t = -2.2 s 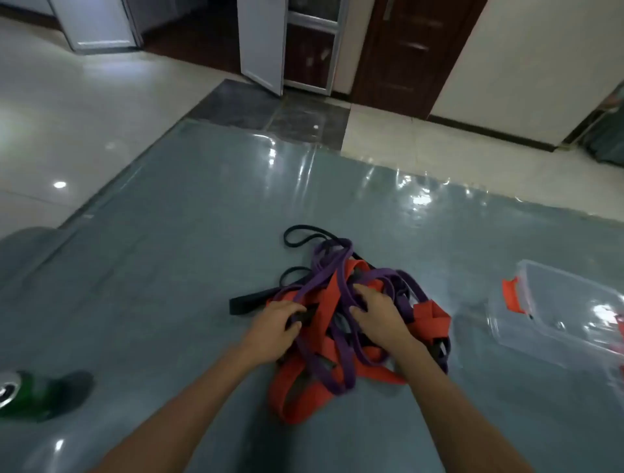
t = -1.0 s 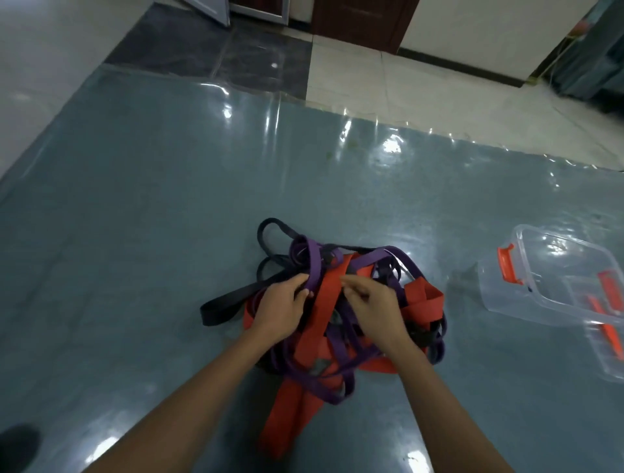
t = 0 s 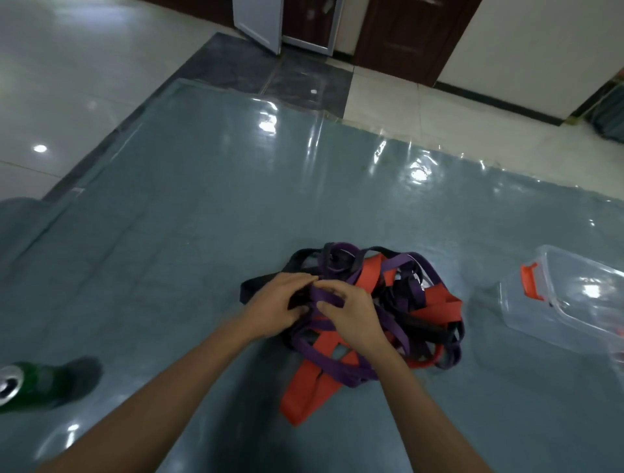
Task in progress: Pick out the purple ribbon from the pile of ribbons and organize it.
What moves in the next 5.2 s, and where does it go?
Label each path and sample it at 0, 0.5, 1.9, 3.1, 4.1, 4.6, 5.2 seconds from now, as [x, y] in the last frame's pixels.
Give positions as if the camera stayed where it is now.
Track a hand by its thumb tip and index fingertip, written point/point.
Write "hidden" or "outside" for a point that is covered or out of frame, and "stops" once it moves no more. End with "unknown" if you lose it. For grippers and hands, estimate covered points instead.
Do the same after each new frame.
purple ribbon: [327, 307] [328, 308] [358, 287] [331, 299] [322, 280] [386, 232] [434, 274]
black ribbon: [278, 276] [278, 276] [351, 250] [340, 274] stops
left hand: [304, 311]/[313, 279] [313, 314]/[305, 312] [283, 262]/[286, 250] [313, 297]/[315, 280] [277, 273]/[294, 256] [374, 310]/[362, 262] [404, 324]/[391, 321]
right hand: [320, 305]/[314, 284] [340, 276]/[329, 260] [417, 211]/[415, 204] [360, 310]/[350, 290] [356, 295]/[349, 276] [431, 210]/[416, 185] [483, 259]/[475, 259]

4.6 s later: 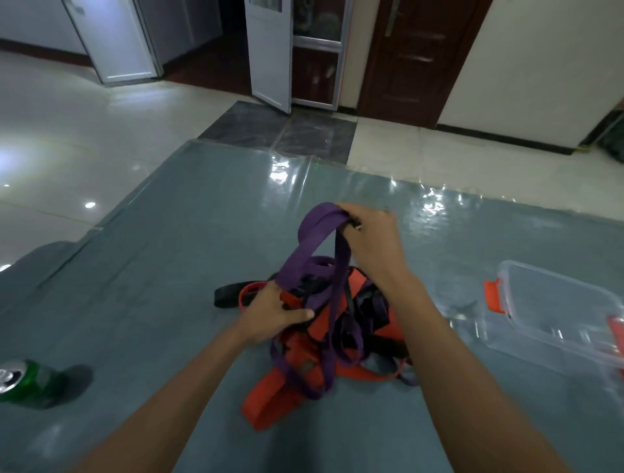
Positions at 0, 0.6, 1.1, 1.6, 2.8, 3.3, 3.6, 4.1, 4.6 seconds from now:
purple ribbon: [317, 244] [373, 283] [333, 303] [334, 294] [332, 272] [290, 331] [253, 338] [163, 347] [200, 356]
left hand: [314, 314]/[306, 273] [351, 331]/[340, 329] [317, 296]/[316, 290] [333, 271]/[336, 265] [312, 223]/[317, 222] [273, 270]/[274, 271] [196, 307]/[200, 295] [102, 370]/[104, 350] [181, 387]/[177, 334]
right hand: [346, 223]/[332, 203] [413, 267]/[405, 267] [383, 306]/[382, 335] [335, 306]/[339, 285] [397, 280]/[395, 287] [354, 310]/[352, 317] [292, 329]/[294, 335] [199, 352]/[208, 359] [226, 375]/[234, 336]

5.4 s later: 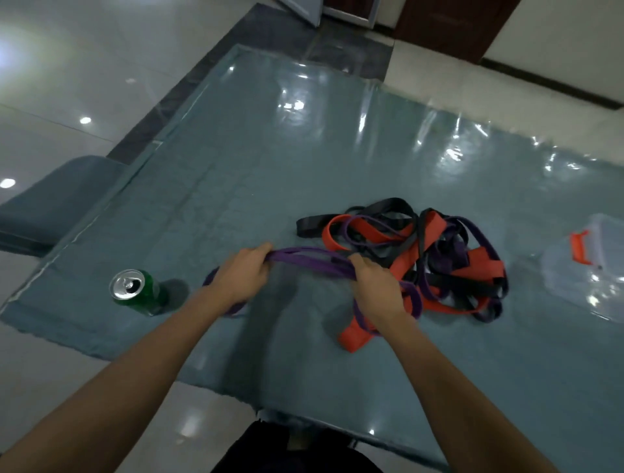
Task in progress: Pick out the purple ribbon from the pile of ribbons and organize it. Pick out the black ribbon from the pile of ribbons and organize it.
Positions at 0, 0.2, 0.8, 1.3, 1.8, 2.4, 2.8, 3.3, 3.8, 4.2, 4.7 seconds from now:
purple ribbon: [310, 260] [360, 246] outside outside outside outside [616, 346] [623, 359] stops
red ribbon: [408, 261] [408, 261] [408, 261] [408, 261] [408, 261] [408, 261] [408, 261] [408, 261] [408, 261] [396, 284] [404, 286]
left hand: [268, 263]/[269, 258] [318, 240]/[325, 233] [597, 390]/[604, 387] outside outside [595, 344]/[590, 328] [580, 351]/[574, 327] [472, 372]/[457, 347] [395, 390]/[384, 365] [397, 325]/[386, 311] [440, 277]/[434, 263]
right hand: [363, 281]/[354, 264] [408, 279]/[404, 261] outside outside outside outside outside/[614, 336] [518, 367]/[503, 340] [439, 374]/[425, 344] [445, 297]/[438, 278] [496, 253]/[497, 241]

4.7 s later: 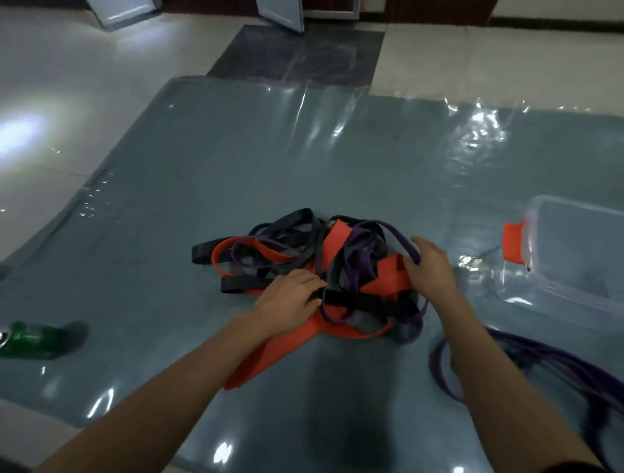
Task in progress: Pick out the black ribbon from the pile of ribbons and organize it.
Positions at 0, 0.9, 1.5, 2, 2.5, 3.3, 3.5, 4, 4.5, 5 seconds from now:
purple ribbon: [371, 256] [347, 261] [326, 264] [349, 224] [384, 253] [376, 237] [356, 243] [357, 253] [382, 258] [394, 243]
red ribbon: [312, 307] [291, 300] [281, 308] [297, 317] [294, 328] stops
left hand: [319, 300]/[322, 283] [288, 268]/[301, 252] [276, 279]/[290, 253] [345, 271]/[347, 226] [395, 315]/[388, 316] [348, 219]/[348, 222] [341, 234]/[343, 236] [357, 267]/[355, 263] [386, 276]/[379, 271] [365, 248]/[375, 250]
right hand: [406, 261]/[413, 245] [378, 246]/[372, 243] [316, 281]/[313, 264] [322, 219]/[310, 186] [383, 228]/[377, 196] [404, 258]/[427, 205] [360, 256]/[377, 211] [367, 281]/[364, 255] [397, 265]/[390, 251] [436, 248]/[431, 234]

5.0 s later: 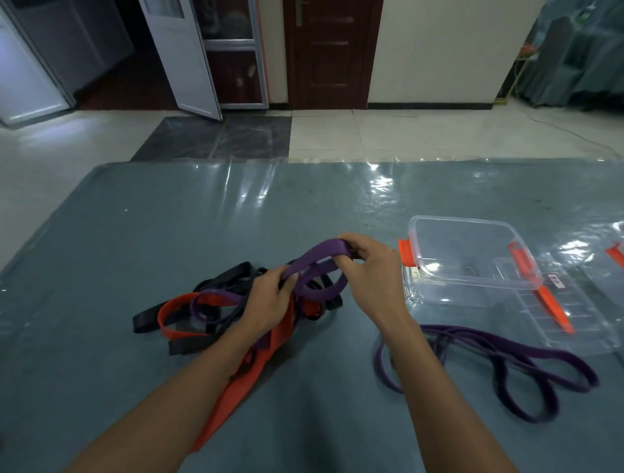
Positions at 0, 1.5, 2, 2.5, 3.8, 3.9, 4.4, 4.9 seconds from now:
purple ribbon: [317, 265] [243, 324] [265, 310] [258, 269] [253, 329] [258, 317] [269, 261] [262, 220]
red ribbon: [263, 346] [263, 346] [263, 346] [211, 336] outside stops
black ribbon: [224, 300] [224, 300] [224, 300] [213, 309] [229, 286] stops
left hand: [295, 273]/[303, 273] [236, 326]/[235, 321] [247, 332]/[240, 314] [196, 247]/[211, 227] [249, 305]/[253, 295] [254, 310]/[254, 305] [223, 274]/[228, 267] [230, 222]/[235, 211]
right hand: [338, 254]/[332, 245] [250, 333]/[244, 310] [277, 279]/[268, 265] [302, 280]/[294, 269] [262, 317]/[263, 308] [271, 302]/[269, 292] [298, 280]/[296, 265] [290, 267]/[290, 258]

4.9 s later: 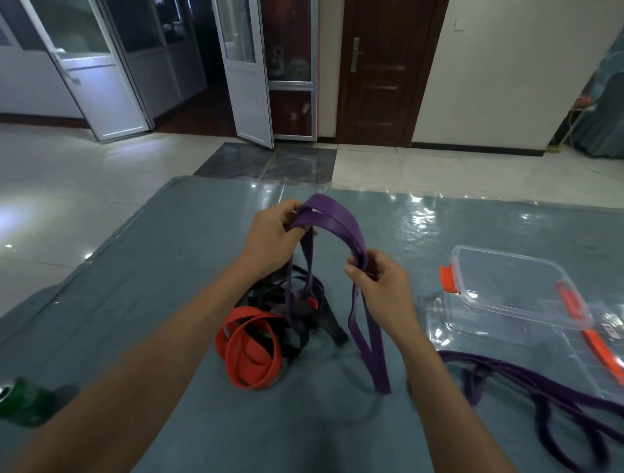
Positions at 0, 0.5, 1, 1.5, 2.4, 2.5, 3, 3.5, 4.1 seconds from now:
purple ribbon: [331, 224] [338, 286] [353, 294] [371, 286] [327, 217] [316, 231] [262, 322] [242, 373] [245, 374]
red ribbon: [251, 343] [251, 343] [251, 343] [251, 343] [251, 343] [251, 343] [251, 343] [251, 343] [116, 285]
black ribbon: [293, 307] [293, 307] [293, 307] [293, 307] [293, 307] [293, 307] [293, 307] [293, 307] [175, 276]
left hand: [306, 223]/[311, 214] [317, 289]/[315, 289] [365, 314]/[357, 283] [364, 346]/[360, 338] [304, 197]/[304, 184] [283, 213]/[287, 202] [214, 322]/[226, 307] [203, 386]/[206, 364] [192, 393]/[207, 367]
right hand: [349, 266]/[350, 258] [356, 301]/[357, 283] [355, 259]/[352, 251] [394, 245]/[390, 233] [372, 272]/[373, 258] [361, 279]/[360, 267] [306, 342]/[299, 325] [274, 319]/[264, 308] [239, 325]/[248, 317]

